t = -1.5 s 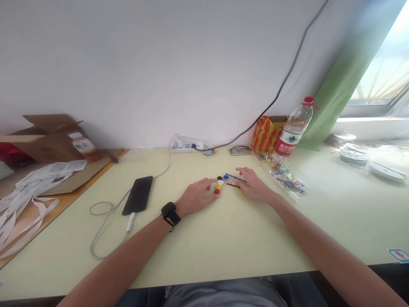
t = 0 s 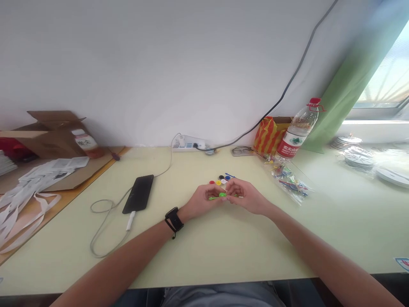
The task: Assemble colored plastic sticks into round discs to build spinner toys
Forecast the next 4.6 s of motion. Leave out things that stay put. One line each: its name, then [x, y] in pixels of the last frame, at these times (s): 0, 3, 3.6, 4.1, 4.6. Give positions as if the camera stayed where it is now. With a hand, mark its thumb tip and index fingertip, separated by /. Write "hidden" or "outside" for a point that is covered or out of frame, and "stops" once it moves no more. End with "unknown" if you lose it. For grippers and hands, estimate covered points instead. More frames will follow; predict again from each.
green disc: [222, 195] [219, 209] stops
green stick: [217, 197] [219, 209] stops
right hand: [225, 198]/[227, 193] [245, 186]/[250, 196] [246, 188]/[247, 193] [247, 186]/[245, 183] [247, 186]/[245, 189]

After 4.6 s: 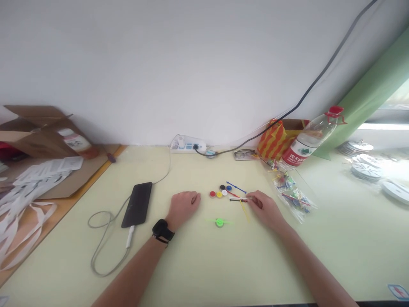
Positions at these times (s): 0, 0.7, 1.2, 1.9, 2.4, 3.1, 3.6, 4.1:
green disc: [220, 223] [220, 223] [220, 223] [220, 223] [218, 213] [215, 200] [217, 199] [215, 197]
green stick: [222, 223] [222, 223] [222, 223] [222, 223] [220, 212] [217, 198] [219, 198] [215, 197]
white stick: [240, 199] [249, 192] [249, 189] [248, 189] [242, 191] [237, 198] stops
left hand: [199, 194]/[191, 204] [201, 196]/[194, 205] [194, 203]/[187, 203] [198, 204]/[192, 209] [215, 221]/[226, 216] [211, 203]/[219, 200] [216, 209]/[220, 208] [217, 213]/[223, 202]
right hand: [249, 199]/[247, 200] [257, 196]/[256, 197] [259, 196]/[255, 194] [259, 197]/[254, 196] [253, 198]/[249, 196] [246, 203]/[240, 202] stops

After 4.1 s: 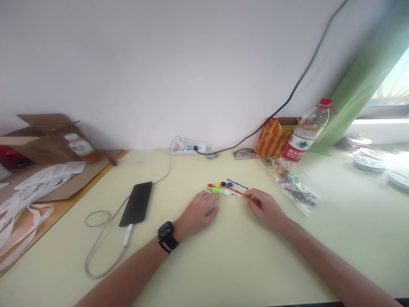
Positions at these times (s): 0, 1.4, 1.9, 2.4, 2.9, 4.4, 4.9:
green disc: [215, 190] [215, 190] [215, 190] [215, 190] [215, 190] hidden [209, 211]
white disc: [227, 193] [222, 210] [223, 213] [224, 215] [223, 208] [218, 209] hidden
white stick: [239, 195] [218, 213] [220, 216] [220, 221] [225, 213] [220, 209] [216, 211]
yellow stick: [249, 207] hidden hidden hidden hidden [248, 212] [247, 194]
left hand: [217, 208]/[223, 197] [227, 216]/[228, 211] [227, 219]/[225, 216] [225, 217]/[225, 218] [223, 211]/[222, 207] [220, 212]/[222, 213] [215, 215]/[222, 212]
right hand: [248, 199]/[244, 200] [230, 210]/[230, 213] [232, 215]/[229, 214] [231, 212]/[229, 210] [234, 209]/[228, 198] [244, 208]/[248, 211] [247, 195]/[247, 195]

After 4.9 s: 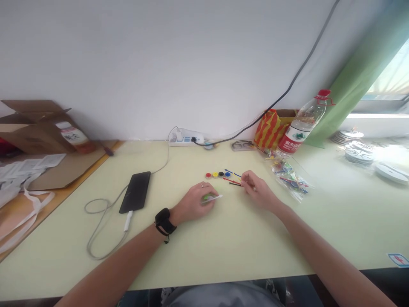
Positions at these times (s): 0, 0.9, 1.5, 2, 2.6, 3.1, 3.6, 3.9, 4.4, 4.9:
green disc: [206, 198] [203, 188] [196, 181] stops
green stick: [213, 186] [205, 190] [196, 182] [193, 181] stops
white stick: [213, 198] [190, 174] [194, 175] [190, 174] stops
yellow disc: [215, 175] [215, 175] [215, 175] [215, 175] [217, 194] [214, 195] [214, 195] stops
yellow stick: [243, 183] [237, 184] [226, 179] [227, 186] [227, 194] [228, 189] [228, 185] [227, 179] [230, 179] [220, 193]
left hand: [213, 202]/[220, 199] [192, 185]/[201, 182] [196, 183]/[203, 176] [213, 196]/[216, 194] [217, 198]/[220, 195] [213, 199]/[213, 195] [213, 198]/[218, 194] [213, 199]/[218, 195] [213, 199]/[217, 194] [220, 199]/[221, 192]
right hand: [243, 184]/[244, 184] [248, 180]/[244, 181] [233, 190]/[225, 182] [231, 193]/[224, 185] [237, 196]/[239, 202] [239, 191]/[238, 196] [237, 187]/[238, 192] [238, 184]/[234, 187] [238, 183]/[234, 182] [229, 191]/[229, 195]

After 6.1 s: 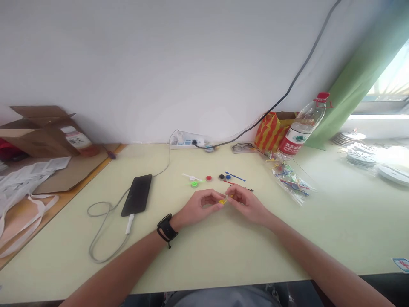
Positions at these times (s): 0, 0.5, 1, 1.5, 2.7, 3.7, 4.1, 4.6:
yellow disc: [222, 202] [221, 196] [219, 193] [213, 184] [210, 201] [192, 187] stops
yellow stick: [223, 200] [223, 202] [220, 194] [215, 186] [214, 201] [192, 188] stops
black disc: [221, 177] [221, 177] [221, 177] [221, 177] [221, 177] [221, 177] [221, 177] [220, 203]
black stick: [242, 188] [242, 188] [242, 188] [242, 188] [243, 191] hidden hidden [227, 204]
left hand: [223, 206]/[226, 203] [220, 202]/[219, 195] [219, 196]/[217, 192] [211, 186]/[212, 180] [218, 203]/[217, 203] [216, 205]/[220, 208] [216, 204]/[220, 207] [221, 209]/[223, 202]
right hand: [228, 199]/[227, 198] [232, 197]/[228, 179] [242, 182]/[242, 202] [245, 189]/[242, 190] [243, 189]/[239, 191] [239, 191]/[230, 186] [235, 193]/[229, 186] [232, 201]/[244, 206]

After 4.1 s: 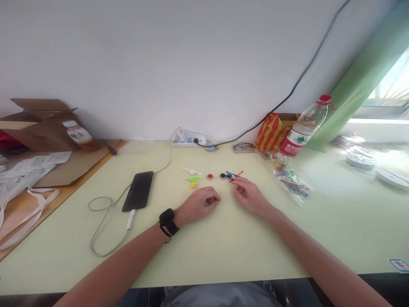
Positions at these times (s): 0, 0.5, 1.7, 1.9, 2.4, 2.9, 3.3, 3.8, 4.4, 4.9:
black disc: [223, 176] [221, 201] [220, 202] [219, 200] [220, 198] [221, 199] [221, 198] [221, 201] [222, 197] [222, 196]
black stick: hidden [229, 200] [232, 189] [230, 188] [218, 198] stops
left hand: [217, 202]/[220, 205] [222, 207]/[224, 200] [221, 205]/[221, 205] [220, 205]/[220, 200] [227, 207]/[226, 199] [226, 204]/[229, 200] [225, 204]/[227, 198] [226, 206]/[228, 202] [225, 204]/[227, 196] [223, 202]/[227, 195]
right hand: [235, 191]/[230, 185] [233, 199]/[244, 205] [234, 189]/[235, 194] [236, 189]/[230, 189] [226, 205]/[225, 197] [228, 201]/[227, 197] [227, 203]/[226, 198] [227, 201]/[227, 199] [228, 200]/[229, 201] [229, 200]/[230, 202]

